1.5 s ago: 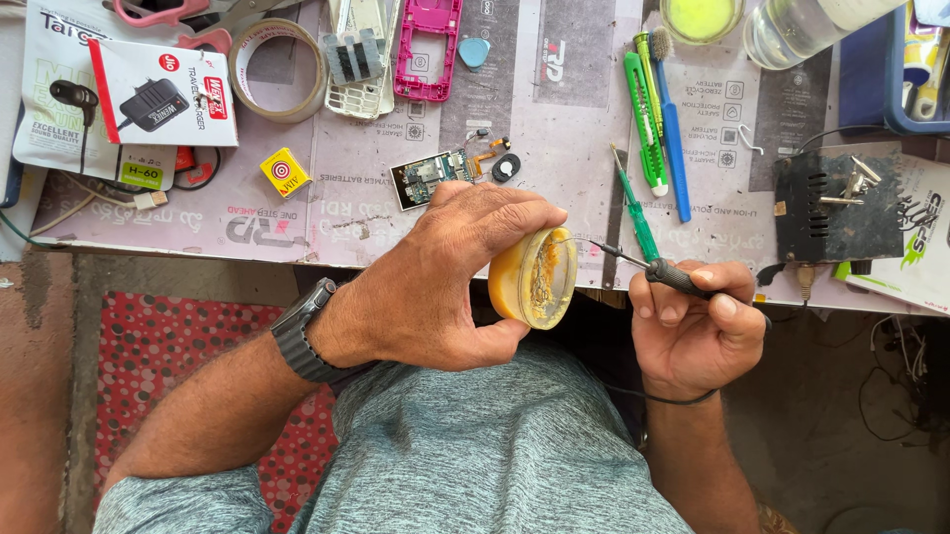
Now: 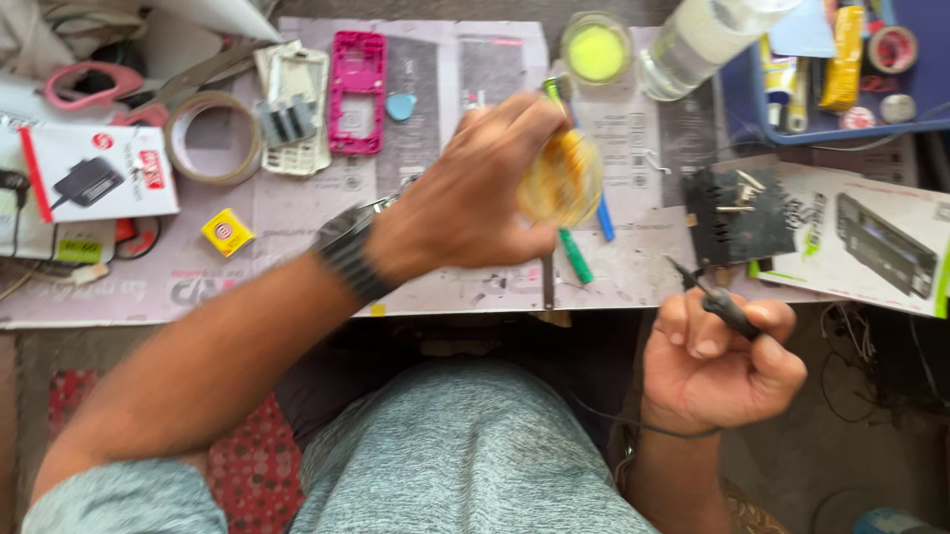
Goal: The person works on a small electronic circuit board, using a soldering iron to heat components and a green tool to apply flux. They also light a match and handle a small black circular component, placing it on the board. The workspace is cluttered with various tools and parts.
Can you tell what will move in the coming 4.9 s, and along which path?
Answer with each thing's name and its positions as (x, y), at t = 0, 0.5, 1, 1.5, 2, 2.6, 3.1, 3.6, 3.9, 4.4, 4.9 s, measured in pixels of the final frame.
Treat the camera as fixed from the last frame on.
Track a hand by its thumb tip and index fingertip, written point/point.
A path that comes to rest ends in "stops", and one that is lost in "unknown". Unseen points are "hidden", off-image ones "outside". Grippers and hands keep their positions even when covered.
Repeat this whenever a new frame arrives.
round jar of yellow flux paste: (561, 179) (648, 141) stops
black soldering iron: (723, 306) (727, 328) (540, 262) (521, 258) (522, 267) (517, 265) (517, 264) (517, 264) (517, 264) (522, 270) (476, 302)
left hand: (546, 224)/(561, 128) (589, 168)/(610, 98) (372, 257)/(366, 236) (405, 230)/(401, 215) (411, 230)/(408, 228) (412, 229)/(408, 238) (413, 229)/(412, 232) (413, 228)/(414, 231) (413, 229)/(412, 234) stops
right hand: (774, 349)/(754, 326) (771, 377)/(759, 328) (572, 276)/(553, 256) (551, 267)/(538, 251) (548, 273)/(543, 264) (542, 272)/(538, 263) (543, 270)/(538, 261) (543, 271)/(540, 262) (544, 271)/(539, 262) (547, 278)/(538, 263) (484, 323)/(467, 317)

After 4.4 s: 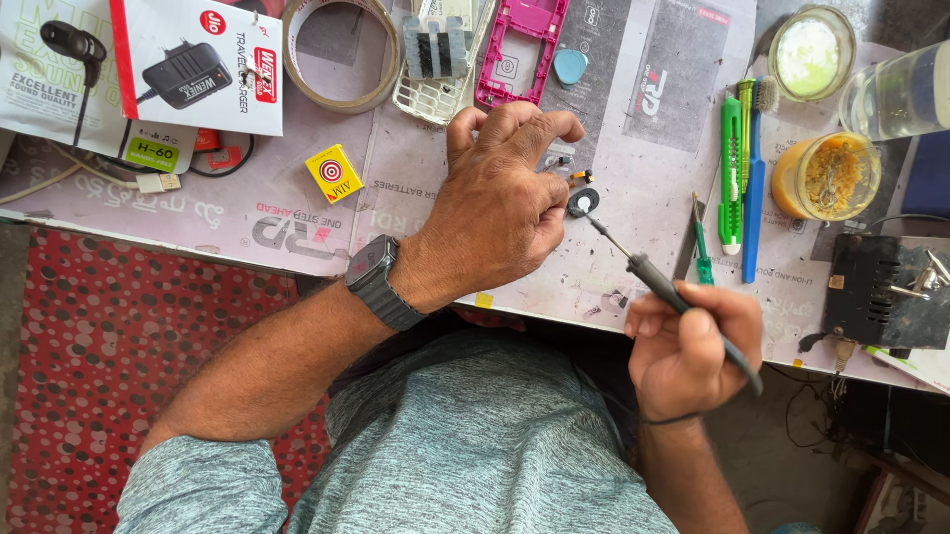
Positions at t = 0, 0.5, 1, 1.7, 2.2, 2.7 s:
black soldering iron: (668, 294) (610, 314) (605, 310) (604, 310) (664, 284) (663, 279)
right hand: (701, 314)/(691, 292) (605, 335)/(603, 334) (603, 330)/(600, 326) (601, 330)/(600, 326) (684, 301)/(682, 289) (687, 297)/(683, 284)

